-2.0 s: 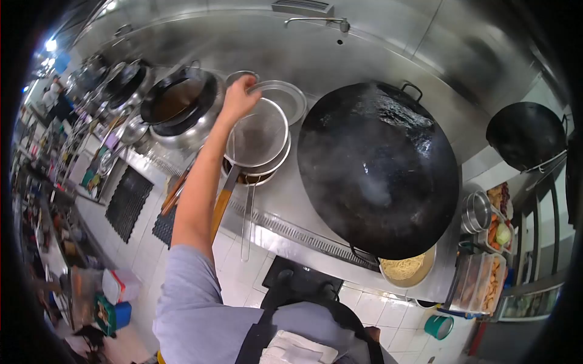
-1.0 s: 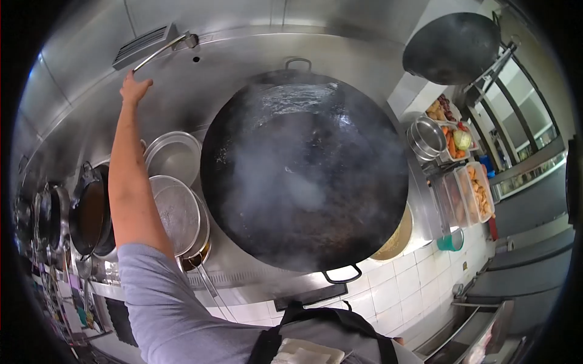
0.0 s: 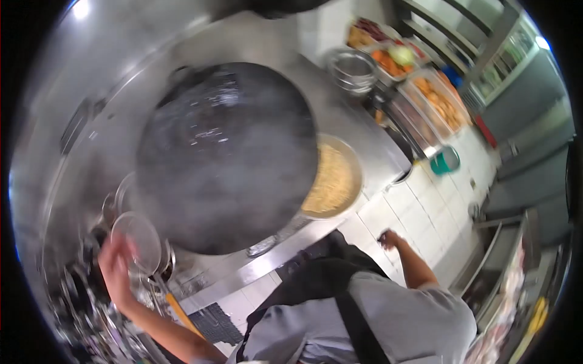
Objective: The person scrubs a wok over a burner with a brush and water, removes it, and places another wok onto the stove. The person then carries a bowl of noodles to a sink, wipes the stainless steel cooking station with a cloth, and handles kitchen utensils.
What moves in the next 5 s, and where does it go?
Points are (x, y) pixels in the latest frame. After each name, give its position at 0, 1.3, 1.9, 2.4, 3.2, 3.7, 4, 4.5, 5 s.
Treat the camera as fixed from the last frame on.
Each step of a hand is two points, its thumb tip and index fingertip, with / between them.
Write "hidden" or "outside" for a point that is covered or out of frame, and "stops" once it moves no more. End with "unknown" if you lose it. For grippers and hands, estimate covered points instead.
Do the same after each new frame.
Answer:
large black wok: (228, 157) (228, 157) (228, 157) (228, 157) (223, 162) (225, 139) (226, 135) (214, 158) (217, 161)
bamboo wok brush: hidden hidden hidden (435, 150) (200, 188) (164, 182) (199, 156) (214, 163) (220, 149)
left hand: (123, 254)/(123, 235) (312, 290)/(305, 284) (315, 290)/(308, 287) (309, 298)/(306, 292) (278, 241)/(274, 247) (223, 241)/(220, 249) (222, 234)/(220, 243) (274, 232)/(269, 240) (260, 247)/(255, 253)
right hand: (377, 243)/(380, 244) (379, 180)/(377, 177) (390, 177)/(389, 177) (444, 174)/(440, 169) (217, 192)/(205, 178) (183, 188)/(173, 172) (210, 163)/(202, 155) (231, 162)/(222, 155) (233, 154)/(227, 145)

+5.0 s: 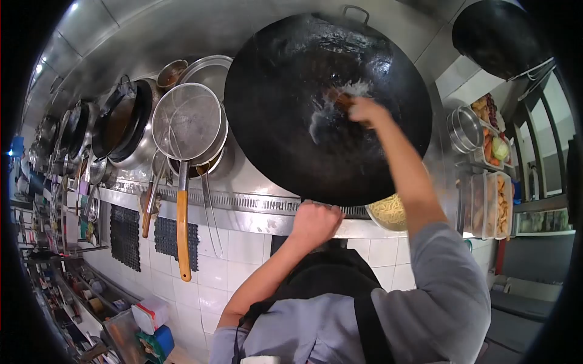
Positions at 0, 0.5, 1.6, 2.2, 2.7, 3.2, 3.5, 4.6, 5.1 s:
bamboo wok brush: (343, 102) (326, 95) (324, 94) (295, 101) (401, 110) (331, 123) (381, 83) (310, 83) (282, 102)
left hand: (341, 215)/(330, 217) (337, 210)/(328, 213) (334, 210)/(323, 214) (321, 211)/(308, 215) (348, 213)/(338, 216) (346, 217)/(335, 218) (343, 214)/(330, 218) (331, 212)/(318, 218) (332, 211)/(320, 217)
right hand: (353, 116)/(350, 104) (333, 112)/(335, 97) (336, 113)/(333, 97) (308, 126)/(308, 105) (427, 129)/(417, 109) (348, 143)/(344, 122) (389, 103)/(387, 89) (318, 107)/(315, 89) (301, 127)/(297, 107)

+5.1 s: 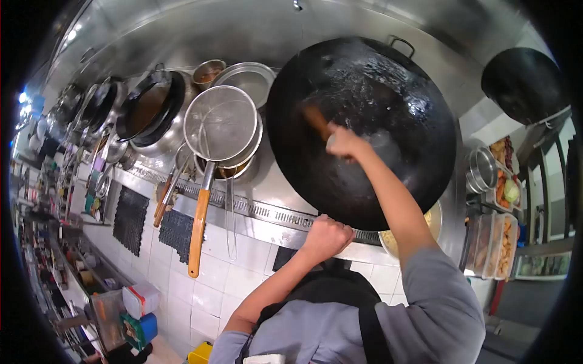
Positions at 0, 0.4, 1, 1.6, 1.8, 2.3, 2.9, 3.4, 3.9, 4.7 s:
bamboo wok brush: (319, 123) (399, 115) (389, 115) (462, 152) (418, 172) (361, 188) (381, 171) (342, 192) (320, 119) (366, 132)
left hand: (351, 234)/(339, 237) (352, 234)/(339, 237) (349, 224)/(337, 227) (341, 221)/(332, 221) (351, 235)/(339, 237) (349, 241)/(338, 242) (339, 232)/(327, 236) (336, 230)/(323, 232) (357, 236)/(346, 238) (350, 232)/(339, 235)
right hand: (333, 150)/(332, 130) (403, 137)/(401, 122) (395, 132)/(395, 121) (471, 178)/(466, 156) (445, 194)/(435, 168) (381, 204)/(368, 181) (399, 182)/(390, 164) (368, 212)/(360, 187) (334, 140)/(332, 120) (381, 148)/(373, 131)

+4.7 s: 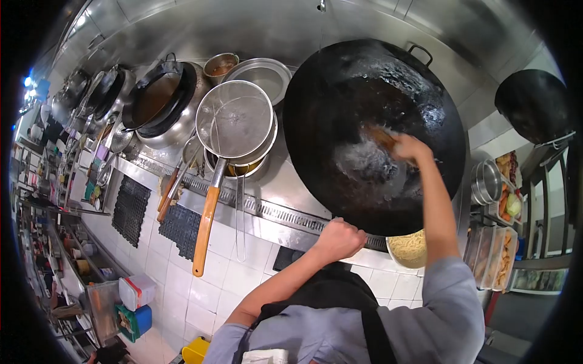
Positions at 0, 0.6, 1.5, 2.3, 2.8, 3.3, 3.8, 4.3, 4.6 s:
bamboo wok brush: (383, 139) (368, 128) (354, 185) (472, 171) (488, 253) hidden hidden hidden hidden
steel swivel faucet spout: (322, 5) (322, 5) (322, 5) (322, 5) (322, 5) (322, 5) (328, 3) outside outside
left hand: (363, 239)/(353, 241) (369, 245)/(360, 245) (374, 240)/(362, 244) (385, 242)/(377, 246) (391, 245)/(383, 251) (388, 187)/(391, 185) outside (268, 139)/(268, 133) (209, 166)/(209, 163)
right hand: (397, 157)/(389, 139) (369, 148)/(373, 134) (375, 208)/(369, 183) (483, 187)/(480, 169) (479, 266)/(486, 261) (454, 279)/(455, 277) (436, 299)/(433, 299) (319, 41)/(317, 39) (306, 31)/(306, 33)

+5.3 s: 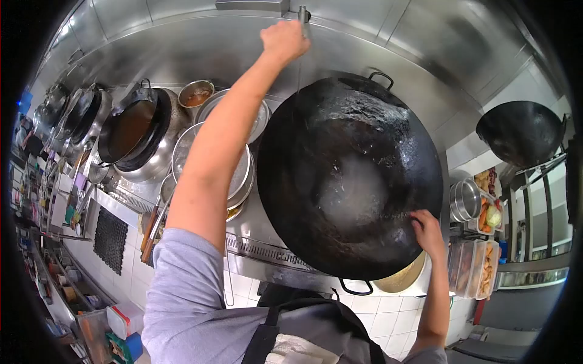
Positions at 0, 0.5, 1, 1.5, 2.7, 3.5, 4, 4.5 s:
large black wok: (350, 177) (350, 177) (350, 177) (350, 177) (350, 177) (362, 138) (363, 101) (362, 71)
steel swivel faucet spout: (303, 24) (266, 11) (265, 12) (269, 10) (304, 17) (304, 17) hidden hidden
left hand: (302, 38)/(292, 35) (235, 20)/(233, 17) (231, 34)/(231, 27) (240, 29)/(241, 8) (362, 283)/(364, 272) (475, 172)/(444, 171) unknown
right hand: (416, 223)/(414, 215) (437, 276)/(438, 270) (425, 284)/(426, 278) (412, 319)/(413, 316) (384, 319)/(381, 322) (384, 331)/(381, 334) unknown

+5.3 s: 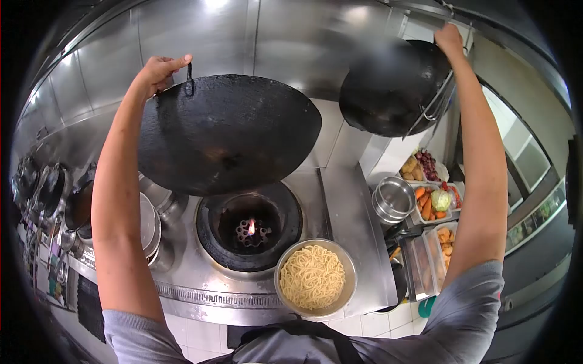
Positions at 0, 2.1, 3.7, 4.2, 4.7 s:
large black wok: (228, 134) (214, 146) (387, 102) (392, 104) (419, 169)
smaller black wok: (397, 88) (246, 255) (331, 234) stops
left hand: (191, 55)/(175, 70) (174, 67)/(164, 83) (433, 19)/(429, 15) (410, 22)/(411, 19) (387, 150)/(384, 144)
right hand: (438, 29)/(441, 27) (287, 234)/(287, 226) (388, 311)/(385, 310) (377, 322)/(374, 320) (374, 321)/(372, 320)

